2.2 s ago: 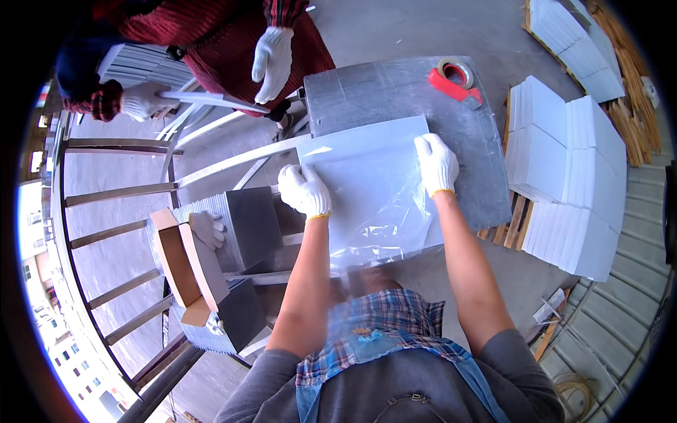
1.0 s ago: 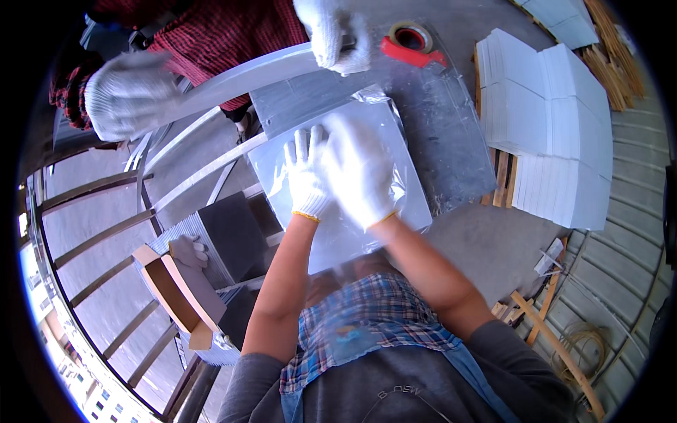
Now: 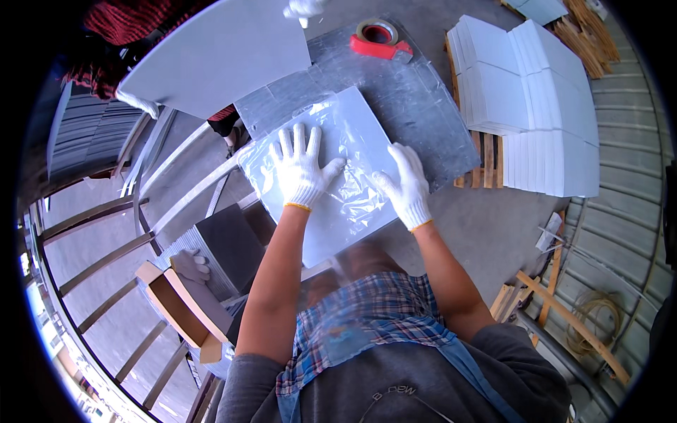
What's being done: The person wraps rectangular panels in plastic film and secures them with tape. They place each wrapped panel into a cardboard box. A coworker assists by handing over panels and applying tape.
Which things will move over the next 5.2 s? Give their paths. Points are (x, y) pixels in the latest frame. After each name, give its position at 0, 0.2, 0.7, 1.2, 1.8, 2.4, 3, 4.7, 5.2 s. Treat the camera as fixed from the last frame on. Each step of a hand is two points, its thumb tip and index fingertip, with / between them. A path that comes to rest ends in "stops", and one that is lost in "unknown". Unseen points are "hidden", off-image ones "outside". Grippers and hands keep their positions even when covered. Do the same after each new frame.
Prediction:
stack of grey panels: (330, 178) (330, 178) (330, 178) (330, 178) (330, 178) (330, 178) (324, 183) (340, 181) (449, 150)
clear plastic film: (326, 174) (327, 173) (326, 175) (332, 176) (335, 184) hidden hidden hidden hidden
left hand: (340, 160)/(314, 127) (340, 159)/(314, 127) (340, 159)/(312, 127) (336, 160)/(315, 128) (289, 182)/(267, 176) (280, 220)/(284, 213) (260, 213)/(285, 204) (294, 213)/(291, 212) (455, 173)/(399, 172)
right hand: (375, 176)/(394, 148) (356, 184)/(374, 154) (427, 185)/(438, 173) (338, 154)/(337, 138) (361, 135)/(364, 112) (375, 121)/(369, 111) (409, 141)/(409, 130) (395, 219)/(415, 175) (412, 218)/(451, 182)

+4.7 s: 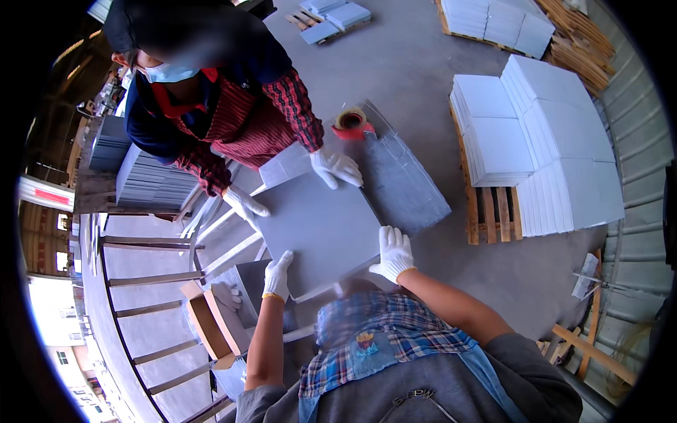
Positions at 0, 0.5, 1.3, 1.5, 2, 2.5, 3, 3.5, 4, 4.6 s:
stack of grey panels: (315, 231) (329, 200) (350, 220) (364, 206) (367, 212) (341, 208) (314, 206) (312, 196) (313, 199) (309, 180)
left hand: (289, 252)/(292, 254) (353, 212)/(321, 215) (362, 219)/(389, 192) (367, 219)/(394, 192) (369, 221)/(391, 193) (367, 221)/(386, 193) (378, 223)/(390, 199) (383, 218)/(395, 196) (385, 216)/(397, 196) (372, 221)/(392, 195)
right hand: (373, 265)/(385, 229) (356, 254)/(381, 224) (434, 235)/(425, 226) (431, 223)/(422, 216) (425, 221)/(415, 217) (386, 230)/(411, 202) (379, 236)/(408, 206) (389, 234)/(418, 204) (391, 231)/(418, 202) (377, 234)/(409, 206)

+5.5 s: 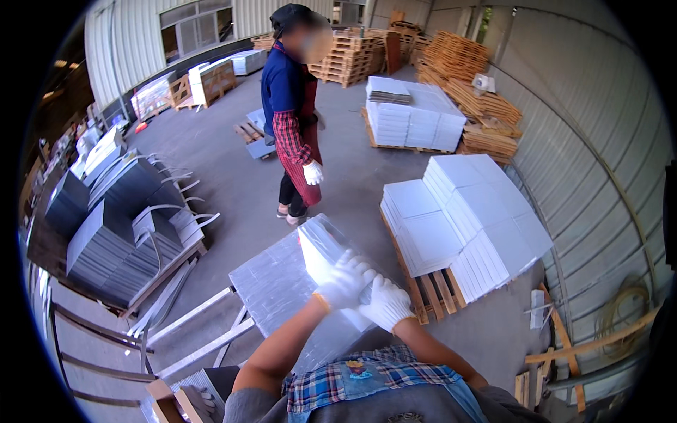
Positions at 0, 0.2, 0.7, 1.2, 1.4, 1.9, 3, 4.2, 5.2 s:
stack of grey panels: (330, 259) (326, 259) (326, 263) (331, 271) (331, 270) (326, 272) (327, 269) (331, 264) (329, 264)
left hand: (361, 299)/(372, 276) (360, 298)/(372, 275) (384, 274)/(376, 268) (396, 267)/(381, 274) (396, 265)/(384, 272) (390, 268)/(377, 277) stops
right hand: (356, 305)/(378, 283) (356, 302)/(376, 284) (358, 297)/(372, 292) (374, 293)/(388, 284) (376, 289)/(389, 279) (367, 295)/(377, 282) (360, 296)/(375, 282) stops

